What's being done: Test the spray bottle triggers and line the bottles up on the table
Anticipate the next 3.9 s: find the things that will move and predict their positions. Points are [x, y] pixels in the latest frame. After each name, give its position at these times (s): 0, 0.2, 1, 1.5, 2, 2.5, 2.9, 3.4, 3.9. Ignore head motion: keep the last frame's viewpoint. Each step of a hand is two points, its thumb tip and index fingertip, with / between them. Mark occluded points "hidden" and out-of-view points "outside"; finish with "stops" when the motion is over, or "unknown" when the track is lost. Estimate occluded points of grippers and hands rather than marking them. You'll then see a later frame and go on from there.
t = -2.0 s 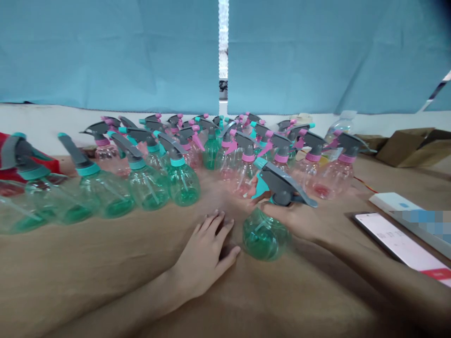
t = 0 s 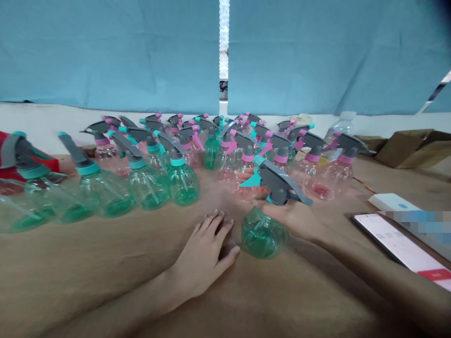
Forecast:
green spray bottle with teal trigger: [267, 214] [267, 214] [268, 214] [268, 214] [269, 215] [269, 214] [244, 200] [214, 179] [213, 173]
left hand: [236, 249]/[232, 223] [236, 250]/[232, 223] [237, 250]/[232, 223] [236, 248]/[232, 222] [236, 247]/[231, 222] [236, 248]/[231, 222] [219, 266]/[222, 240] [217, 271]/[222, 245] [217, 272]/[222, 245]
right hand: [255, 201]/[263, 204] [258, 204]/[250, 196] [260, 200]/[252, 203] [259, 203]/[253, 196] [246, 201]/[254, 176] [263, 233]/[272, 194] [239, 214]/[252, 192] [205, 187]/[224, 173] [203, 181]/[222, 168]

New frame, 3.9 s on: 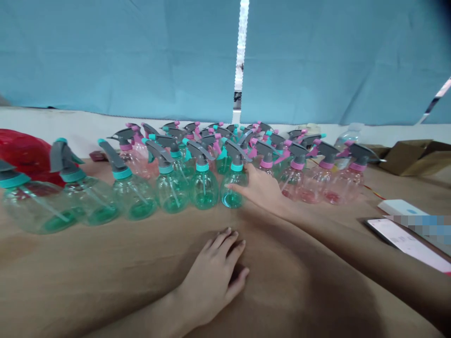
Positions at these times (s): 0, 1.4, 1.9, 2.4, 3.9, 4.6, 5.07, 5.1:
pale pink spray bottle: [266, 167] [268, 178] [296, 217] [325, 224] [313, 211] [303, 209] stops
left hand: [245, 270]/[246, 245] [250, 255]/[251, 232] [294, 253]/[270, 209] [322, 272]/[297, 218] [276, 255]/[266, 228] stops
right hand: [227, 183]/[242, 172] [261, 183]/[273, 174] [301, 229]/[302, 210] [309, 214]/[293, 203] [295, 188]/[287, 192] [282, 197]/[284, 197] [290, 199]/[295, 201] [290, 199]/[295, 201]

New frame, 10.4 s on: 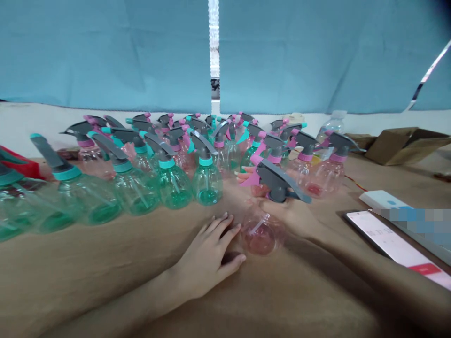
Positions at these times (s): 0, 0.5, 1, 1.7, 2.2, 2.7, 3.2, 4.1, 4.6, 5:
right hand: [257, 202]/[265, 206] [255, 200]/[265, 206] [254, 201]/[262, 205] [256, 202]/[261, 207] [263, 202]/[272, 206] [259, 202]/[262, 203] [258, 202]/[251, 200] [258, 203]/[247, 193] [262, 204]/[268, 207] [256, 201]/[249, 193]

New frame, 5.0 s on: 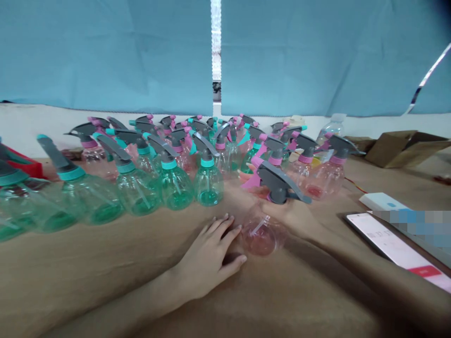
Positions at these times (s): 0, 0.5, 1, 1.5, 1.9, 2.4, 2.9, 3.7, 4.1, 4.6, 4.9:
pale pink spray bottle: [268, 212] [267, 213] [267, 207] [242, 178] [240, 173] stops
deeper pink spray bottle: [274, 163] [274, 163] [274, 163] [274, 163] [274, 163] [273, 169] [290, 185] [311, 241] [304, 224] [291, 213] [284, 208]
left hand: [244, 259]/[241, 230] [244, 257]/[240, 230] [245, 258]/[241, 228] [243, 258]/[239, 229] [243, 259]/[239, 230] [241, 247]/[247, 238] [257, 236]/[257, 221] [294, 289]/[278, 226] [257, 270]/[253, 224] [254, 262]/[254, 229] [251, 255]/[253, 229]
right hand: [257, 202]/[250, 194] [244, 210]/[246, 183] [263, 221]/[271, 194] [237, 183]/[246, 168] [236, 182]/[246, 164] [274, 176]/[283, 165] [275, 194]/[289, 178] [285, 217]/[281, 212] [273, 195]/[278, 198] unknown

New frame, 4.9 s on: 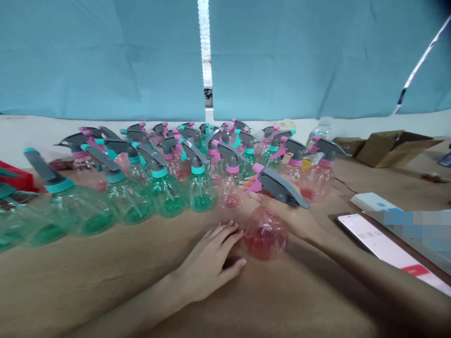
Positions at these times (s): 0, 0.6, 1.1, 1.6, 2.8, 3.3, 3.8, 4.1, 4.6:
right hand: [254, 195]/[261, 197] [259, 209]/[258, 209] [257, 212]/[255, 209] [261, 210]/[266, 218] [263, 210]/[271, 216] [264, 208]/[257, 203] [265, 211]/[255, 203] [263, 210]/[256, 208] [258, 210]/[255, 209]

